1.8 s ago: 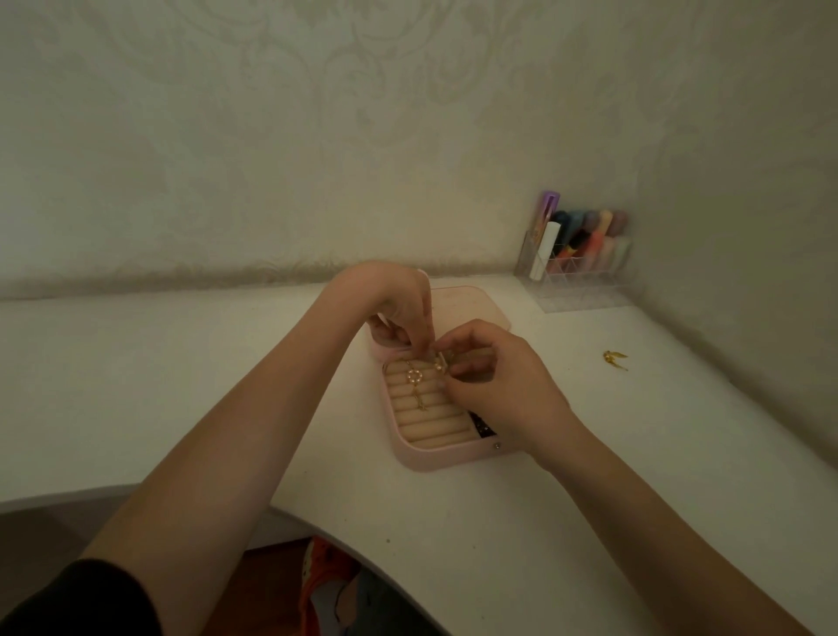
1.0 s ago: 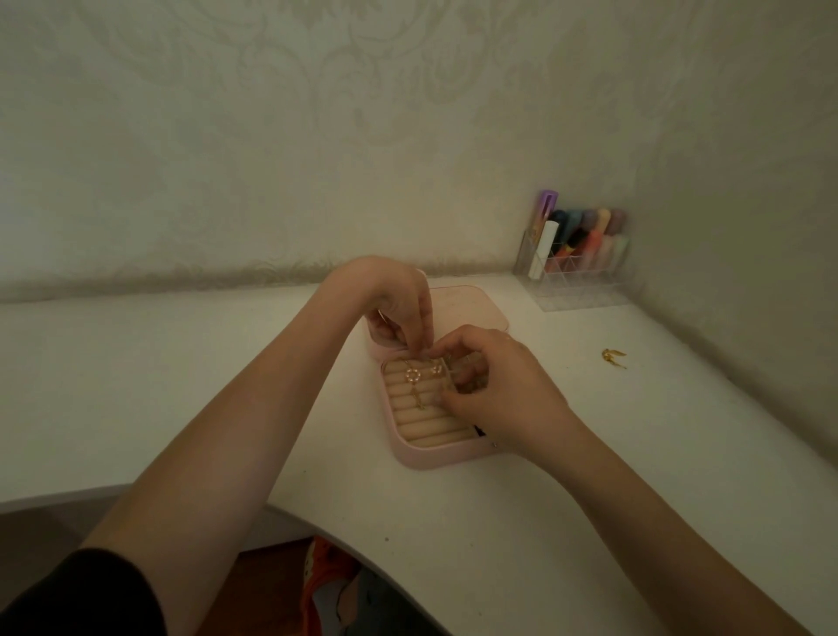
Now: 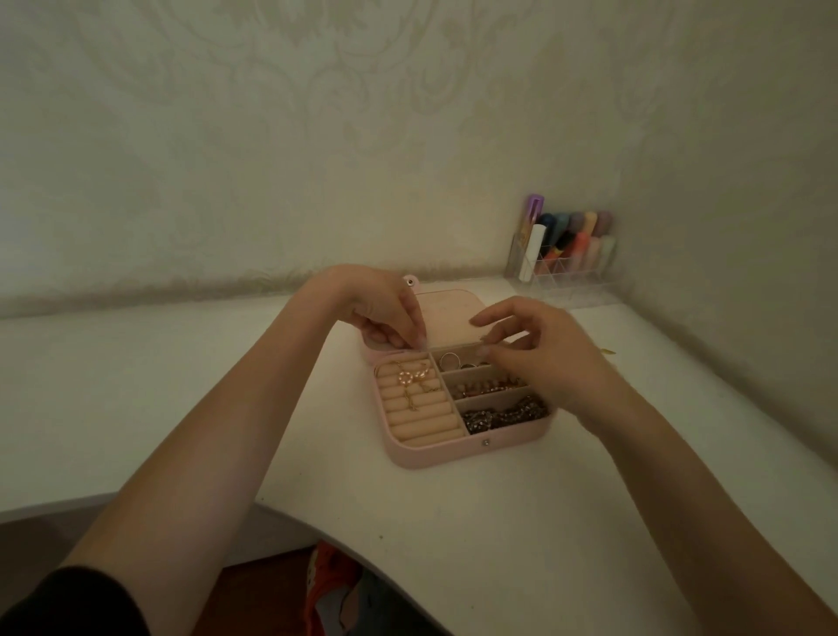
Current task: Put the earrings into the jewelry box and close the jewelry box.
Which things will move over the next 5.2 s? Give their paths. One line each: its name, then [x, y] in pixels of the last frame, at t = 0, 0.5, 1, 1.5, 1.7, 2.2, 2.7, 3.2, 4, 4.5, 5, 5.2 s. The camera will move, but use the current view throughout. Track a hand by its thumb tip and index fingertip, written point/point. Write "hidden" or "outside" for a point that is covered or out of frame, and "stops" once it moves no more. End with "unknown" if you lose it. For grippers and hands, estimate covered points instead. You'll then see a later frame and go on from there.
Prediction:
gold dangling earring: [608, 351] [598, 352] [567, 327] [554, 335] [546, 333] [536, 344] [512, 338] [503, 344] [500, 318] [493, 314] [480, 323] [470, 330]
left hand: [418, 349]/[420, 341] [467, 316]/[468, 316] [527, 323]/[531, 317] [551, 340]/[552, 324] [530, 331]/[541, 325] [525, 351]/[544, 333] [514, 307]/[525, 306] [509, 315]/[517, 312] [485, 302]/[493, 302] [472, 307]/[480, 306] [457, 314]/[467, 306] [447, 323]/[445, 315]
right hand: [478, 346]/[472, 322] [592, 355]/[599, 350] [571, 334]/[567, 325] [550, 334]/[541, 306] [547, 333]/[540, 305] [535, 337]/[528, 311] [511, 338]/[502, 317] [498, 343]/[490, 316] [487, 322]/[481, 329] [488, 311]/[485, 326] [484, 314]/[471, 346] [476, 328]/[465, 313]

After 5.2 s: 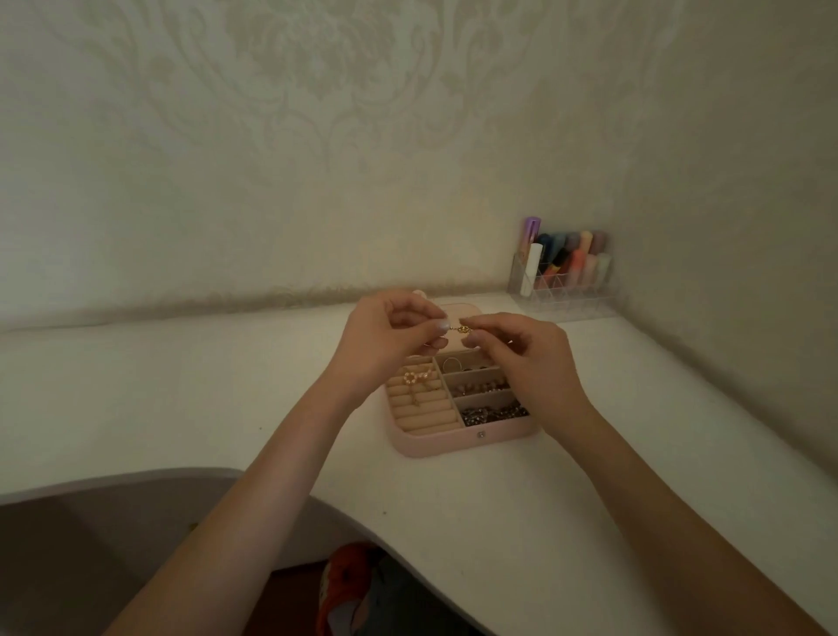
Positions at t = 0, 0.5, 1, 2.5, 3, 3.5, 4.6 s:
pink jewelry box: [460, 391] [460, 391] [460, 391] [460, 391] [458, 388] [445, 376] [443, 368]
gold dangling earring: [462, 329] [419, 382] [410, 404] [418, 414] [418, 414] [418, 414] hidden
left hand: [445, 326]/[444, 320] [419, 373]/[417, 369] [402, 398]/[405, 391] [395, 399]/[404, 382] [403, 329]/[371, 331] [382, 341]/[369, 281] [427, 402]/[408, 294]
right hand: [472, 332]/[462, 319] [440, 388]/[428, 378] [427, 408]/[414, 401] [453, 362]/[453, 389] [507, 329]/[494, 327] [505, 316]/[509, 303] [449, 417]/[453, 328]

